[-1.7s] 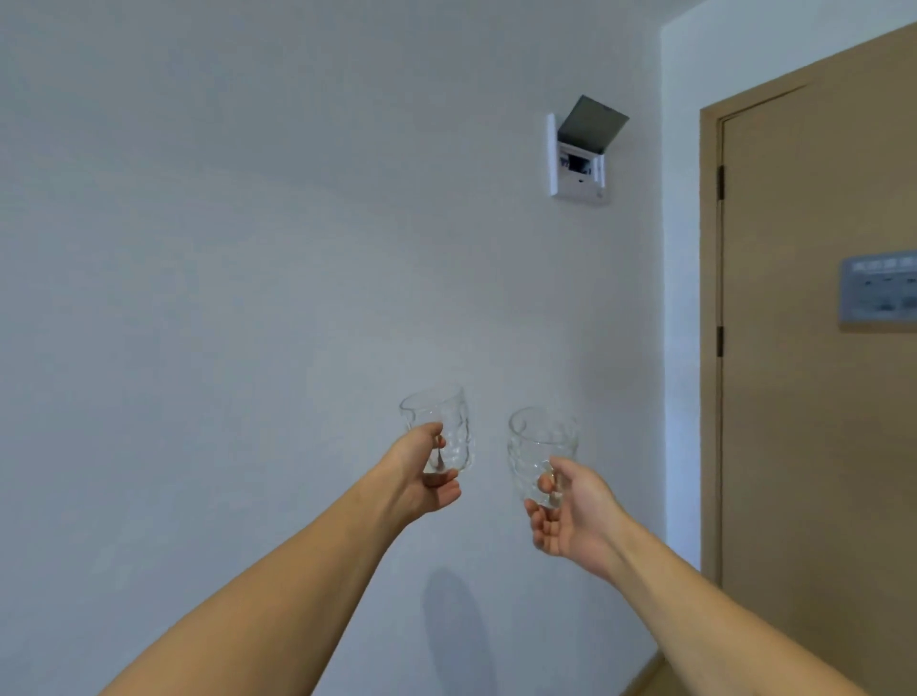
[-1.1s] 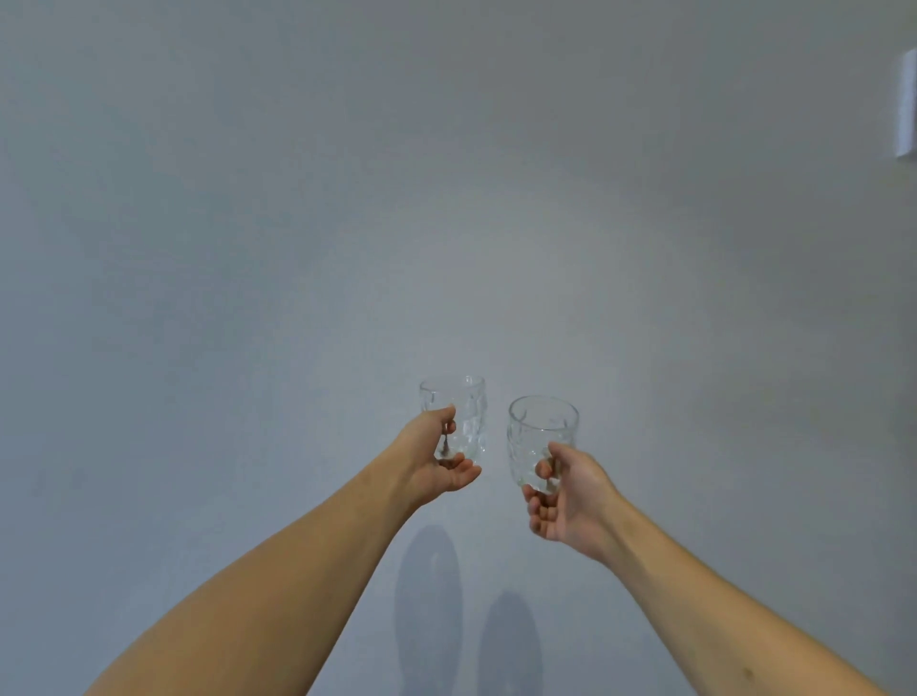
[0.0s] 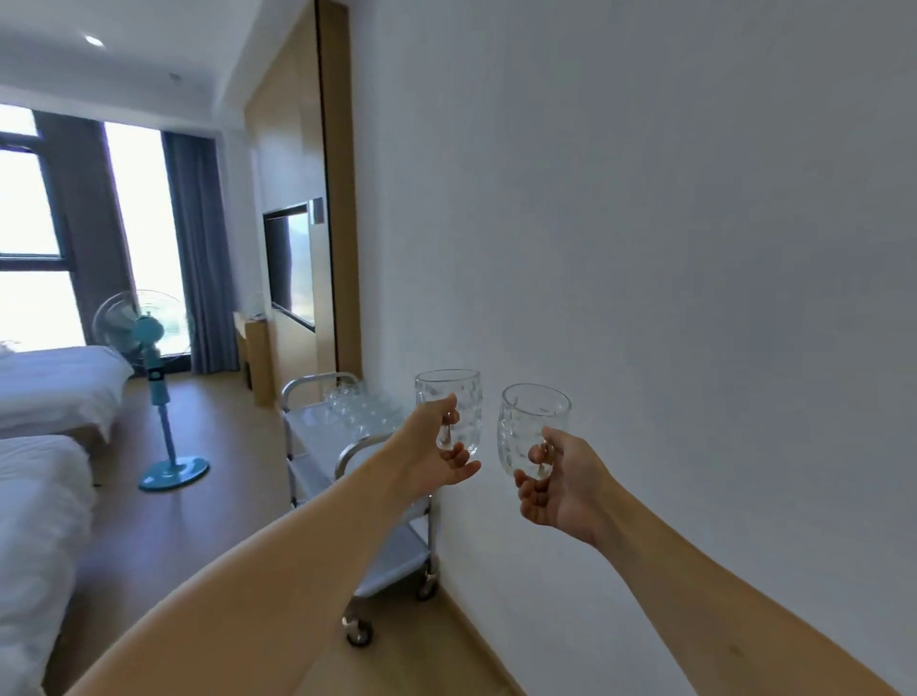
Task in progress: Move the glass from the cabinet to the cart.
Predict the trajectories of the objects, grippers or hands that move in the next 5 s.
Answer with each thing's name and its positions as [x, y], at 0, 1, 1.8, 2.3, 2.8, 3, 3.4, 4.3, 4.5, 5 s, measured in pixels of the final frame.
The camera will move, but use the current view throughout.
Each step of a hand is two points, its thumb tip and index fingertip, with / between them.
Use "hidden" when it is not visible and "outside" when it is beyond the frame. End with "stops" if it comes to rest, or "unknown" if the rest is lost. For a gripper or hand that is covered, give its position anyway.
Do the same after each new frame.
clear glass mug: [450, 409] [294, 408] [243, 406] [245, 406] [261, 391] [262, 389] [256, 386] [263, 383] [275, 385] [297, 388]
clear glass mug: [533, 426] [356, 416] [289, 409] [284, 407] [295, 395] [295, 394] [284, 389] [284, 385] [295, 388] [311, 393]
left hand: [460, 403]/[461, 425] [305, 405]/[309, 418] [255, 404]/[255, 416] [254, 404]/[251, 415] [267, 391]/[265, 398] [268, 388]/[266, 396] [263, 385]/[260, 394] [269, 383]/[265, 391] [279, 386]/[273, 393] [295, 393]/[291, 398]
right hand: [545, 438]/[542, 463] [357, 421]/[361, 432] [289, 418]/[292, 422] [281, 414]/[284, 418] [286, 402]/[287, 407] [286, 401]/[287, 405] [276, 396]/[276, 400] [277, 391]/[279, 396] [286, 394]/[287, 401] [300, 404]/[300, 407]

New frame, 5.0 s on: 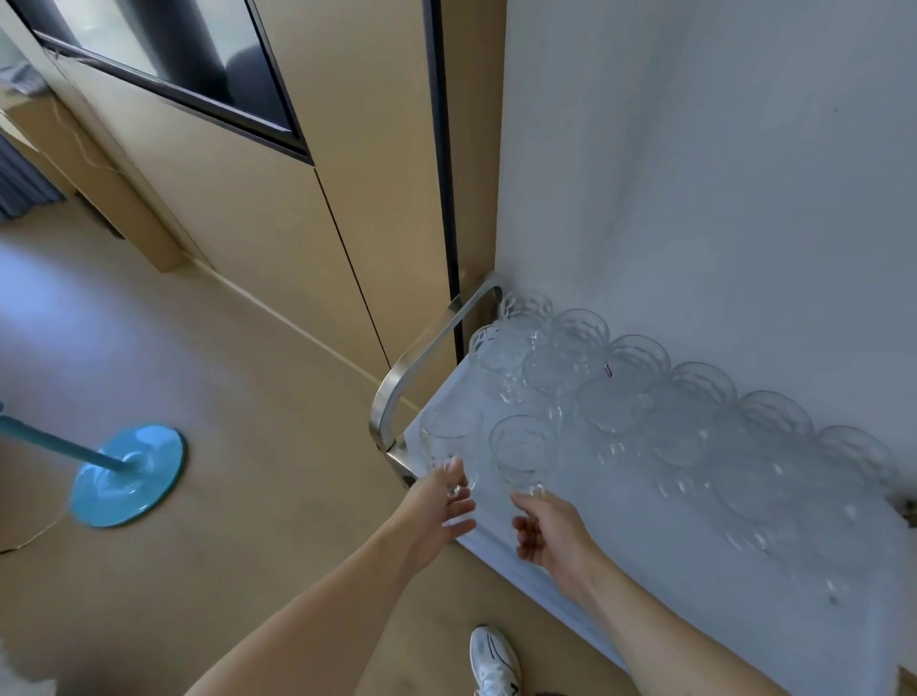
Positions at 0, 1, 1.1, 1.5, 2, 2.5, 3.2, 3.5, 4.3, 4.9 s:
clear glass mug: [451, 438] [455, 424] [456, 421] [466, 400] [466, 396] [485, 387] hidden hidden hidden hidden
clear glass mug: [521, 451] [519, 448] [519, 446] [520, 431] [520, 426] [519, 423] hidden hidden hidden hidden
left hand: [461, 462]/[466, 486] [480, 465]/[442, 433] [477, 455]/[445, 422] [483, 428]/[455, 396] [484, 421]/[444, 388] [505, 383]/[489, 320] [827, 591]/outside outside unknown
right hand: [511, 501]/[511, 505] [500, 480]/[537, 474] [498, 477]/[535, 473] [500, 464]/[534, 460] [500, 457]/[536, 456] [525, 424]/[583, 407] [840, 672]/outside unknown

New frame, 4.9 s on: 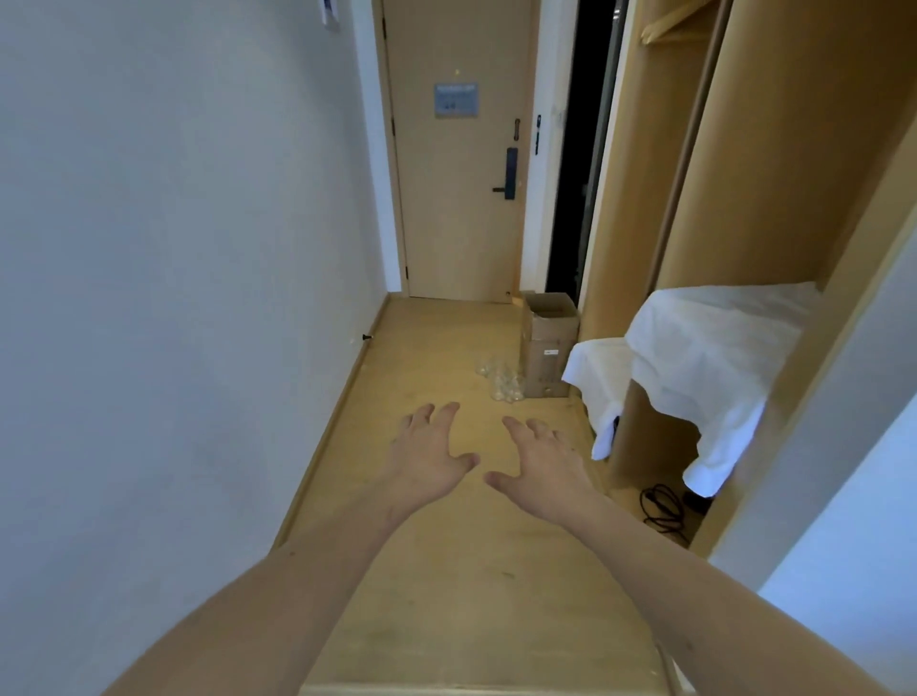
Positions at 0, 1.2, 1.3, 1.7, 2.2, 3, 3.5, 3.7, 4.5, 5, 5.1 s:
left hand: [478, 453]/[453, 399] [473, 359]/[460, 332] [482, 353]/[469, 328] [493, 346]/[479, 326] [491, 326]/[481, 312] [496, 290]/[489, 282] [517, 272]/[510, 265] [518, 275]/[510, 268] [497, 332]/[490, 332] [498, 374]/[489, 370] [499, 379]/[490, 374]
right hand: [482, 469]/[507, 413] [479, 373]/[497, 352] [487, 365]/[505, 345] [497, 356]/[513, 340] [493, 332]/[508, 321] [499, 295]/[512, 291] [515, 272]/[523, 272] [519, 277]/[526, 275] [509, 336]/[520, 341] [507, 377]/[516, 383] [507, 382]/[516, 388]

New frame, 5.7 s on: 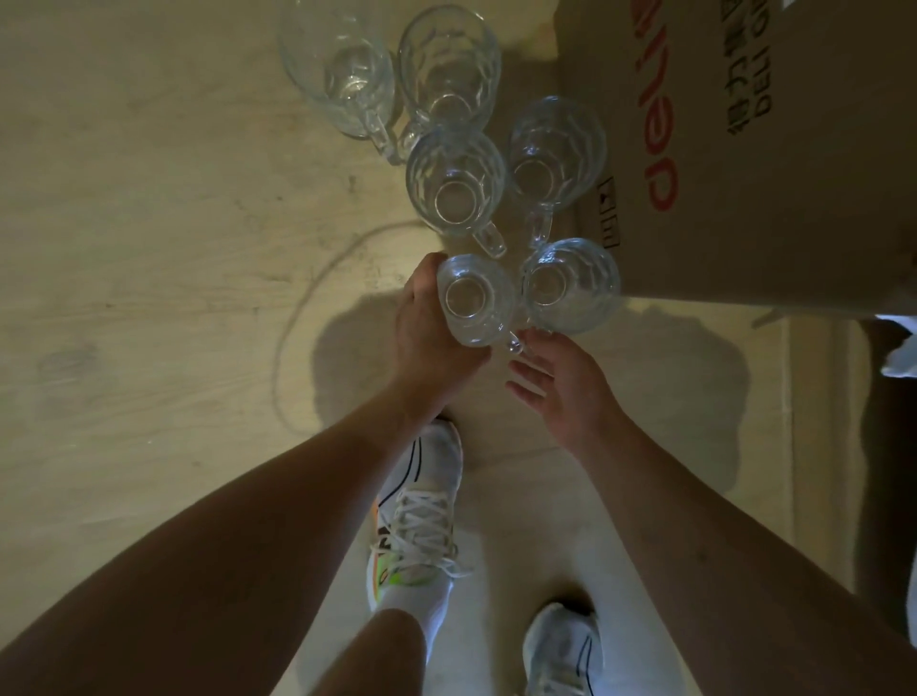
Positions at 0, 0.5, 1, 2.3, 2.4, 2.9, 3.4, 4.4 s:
clear glass mug: [474, 299] [449, 323] hidden hidden hidden hidden hidden hidden
clear glass mug with red sticker: [567, 287] [578, 333] hidden hidden hidden hidden hidden hidden
left hand: [491, 339]/[459, 276] [465, 395]/[415, 289] unknown
right hand: [522, 334]/[514, 332] [554, 402]/[565, 411] unknown

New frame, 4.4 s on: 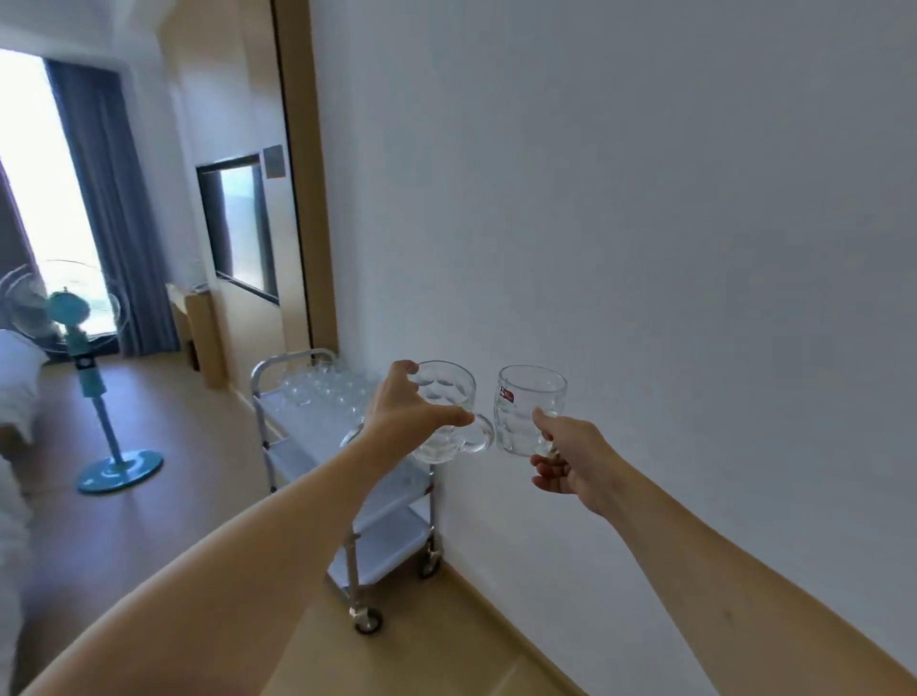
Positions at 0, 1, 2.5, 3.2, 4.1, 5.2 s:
clear glass mug: [441, 410] [249, 377] [237, 377] [267, 380] [281, 380] [304, 390]
clear glass mug with red sticker: [529, 410] [315, 374] [279, 385] [300, 389] [298, 392] [320, 404]
left hand: [477, 417]/[422, 371] [273, 372]/[227, 353] [249, 376]/[228, 365] [274, 385]/[270, 370] [277, 390]/[291, 372] [297, 398]/[315, 381]
right hand: [533, 414]/[537, 435] [314, 375]/[317, 385] [273, 386]/[273, 392] [295, 392]/[295, 395] [289, 397]/[289, 401] [316, 416]/[304, 418]

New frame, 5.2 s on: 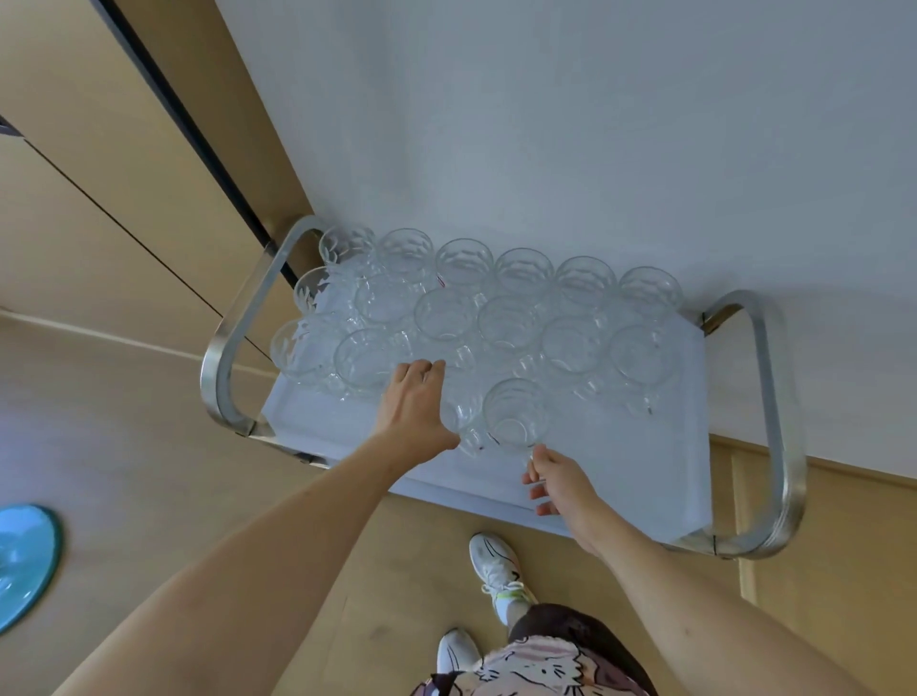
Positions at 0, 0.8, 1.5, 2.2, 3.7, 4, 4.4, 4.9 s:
clear glass mug: [449, 403] [442, 376] [452, 382] hidden hidden hidden hidden hidden
clear glass mug with red sticker: [516, 413] [503, 389] [510, 393] hidden hidden hidden hidden hidden
left hand: [458, 435]/[436, 356] [453, 401]/[423, 331] [478, 384]/[454, 312] [784, 456]/[793, 329] unknown
right hand: [537, 447]/[533, 478] [522, 421]/[507, 443] [541, 409]/[544, 397] [837, 496]/[865, 431] unknown

